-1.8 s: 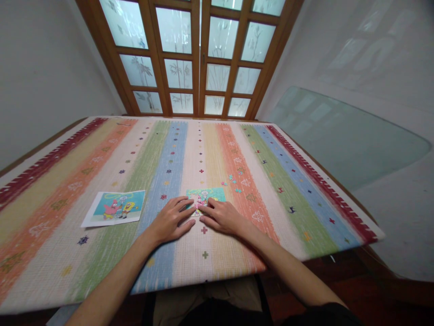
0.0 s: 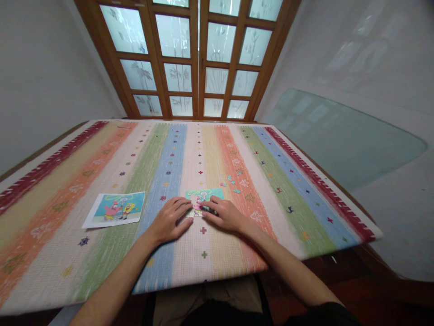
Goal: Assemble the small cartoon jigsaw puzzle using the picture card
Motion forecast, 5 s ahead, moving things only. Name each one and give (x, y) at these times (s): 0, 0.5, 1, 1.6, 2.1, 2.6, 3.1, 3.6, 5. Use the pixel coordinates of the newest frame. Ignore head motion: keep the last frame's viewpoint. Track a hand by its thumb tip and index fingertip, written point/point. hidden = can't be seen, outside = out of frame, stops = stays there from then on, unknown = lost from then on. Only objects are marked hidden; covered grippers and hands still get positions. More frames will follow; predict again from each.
teal jigsaw piece: (237, 191) (237, 191) (236, 192) (217, 195) (195, 201) (191, 202) (203, 198) (223, 198) hidden
left hand: (191, 218)/(196, 207) (189, 215)/(192, 199) (190, 215)/(192, 200) (188, 214)/(191, 200) (187, 216)/(189, 217) (187, 217)/(192, 216) (188, 217)/(193, 216) (189, 218)/(196, 215) (189, 218)/(197, 216)
right hand: (204, 214)/(200, 205) (238, 194)/(236, 192) (239, 194)/(240, 196) (219, 197)/(215, 199) (197, 204)/(193, 203) (193, 204)/(190, 205) (206, 199)/(203, 200) (227, 201)/(223, 203) (224, 209)/(220, 207)

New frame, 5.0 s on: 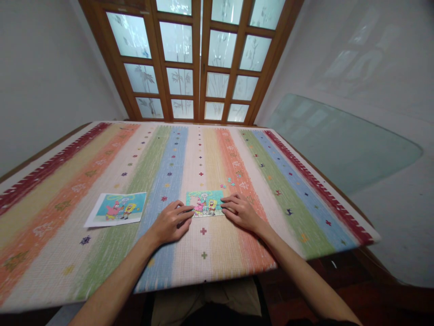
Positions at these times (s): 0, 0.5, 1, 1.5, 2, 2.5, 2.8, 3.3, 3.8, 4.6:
left hand: (190, 219)/(197, 217) (190, 219)/(197, 217) (190, 218)/(196, 218) (190, 218)/(196, 218) (190, 218)/(196, 217) (190, 218)/(196, 217) (190, 218)/(197, 216) (188, 214)/(194, 212) (183, 200)/(186, 199) (180, 202)/(184, 201)
right hand: (224, 210)/(220, 209) (223, 210)/(220, 209) (224, 209)/(221, 208) (223, 208)/(221, 209) (225, 202)/(223, 205) (234, 190)/(232, 191) (234, 190)/(231, 191) (235, 186)/(233, 186) (235, 187)/(232, 187) (239, 178)/(237, 179)

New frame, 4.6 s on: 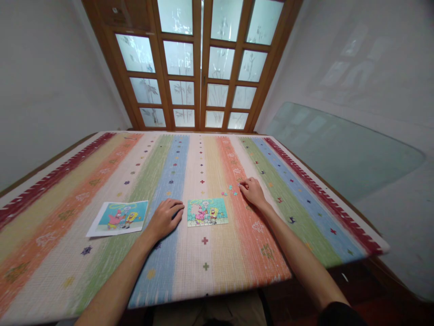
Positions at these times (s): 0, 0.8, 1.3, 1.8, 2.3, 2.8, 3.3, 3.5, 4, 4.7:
turquoise jigsaw piece: (241, 184) (241, 189) (237, 190) (221, 199) (219, 202) (215, 202) stops
right hand: (240, 185)/(239, 186) (242, 191)/(241, 191) (238, 190)/(239, 191) (222, 199)/(219, 199) (220, 203)/(217, 203) (216, 203)/(214, 204) stops

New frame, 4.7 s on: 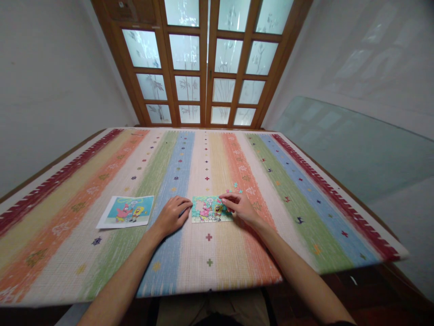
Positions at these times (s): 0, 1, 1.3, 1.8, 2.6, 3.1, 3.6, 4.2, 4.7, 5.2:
turquoise jigsaw piece: (220, 199) (214, 201) (207, 200) (198, 201) (196, 204) (197, 203) (198, 206) stops
left hand: (189, 208)/(194, 207) (192, 209)/(198, 205) (199, 213)/(201, 204) (194, 208)/(197, 202) (197, 211)/(198, 202) (194, 207)/(199, 198) (193, 207)/(197, 196) (192, 208)/(197, 198) (190, 211)/(198, 209) (190, 211)/(198, 211)
right hand: (221, 201)/(218, 201) (215, 204)/(213, 203) (208, 203)/(206, 201) (197, 204)/(195, 201) (196, 204)/(201, 205) (197, 203)/(199, 204) (200, 207)/(199, 207) (201, 209)/(200, 210) stops

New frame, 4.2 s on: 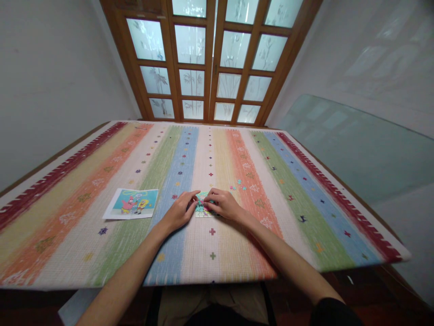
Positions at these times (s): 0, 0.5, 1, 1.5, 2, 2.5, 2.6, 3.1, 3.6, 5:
left hand: (196, 202)/(201, 193) (194, 205)/(202, 204) (193, 206)/(201, 206) (194, 207)/(202, 207) (195, 207)/(204, 207) (194, 207)/(203, 207) (194, 207)/(202, 207) (194, 206)/(201, 207) stops
right hand: (205, 204)/(203, 205) (205, 205)/(204, 206) (205, 207)/(204, 207) (205, 209)/(204, 208) (205, 211)/(203, 208) (233, 195)/(229, 194) (240, 191)/(236, 189) (246, 190)/(244, 191) (247, 191)/(246, 193) (242, 186)/(241, 185)

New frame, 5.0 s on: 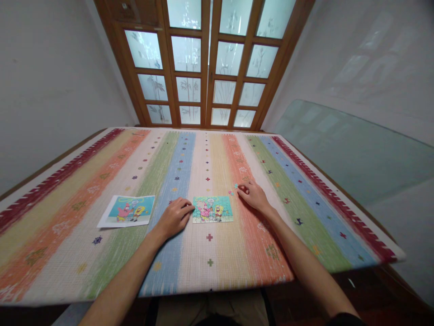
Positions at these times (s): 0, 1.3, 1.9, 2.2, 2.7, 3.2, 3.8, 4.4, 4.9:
right hand: (239, 190)/(238, 189) (238, 189)/(236, 189) (237, 191)/(236, 190) (239, 192)/(236, 190) (233, 194)/(231, 193) (235, 194)/(234, 196) (235, 194)/(235, 197) stops

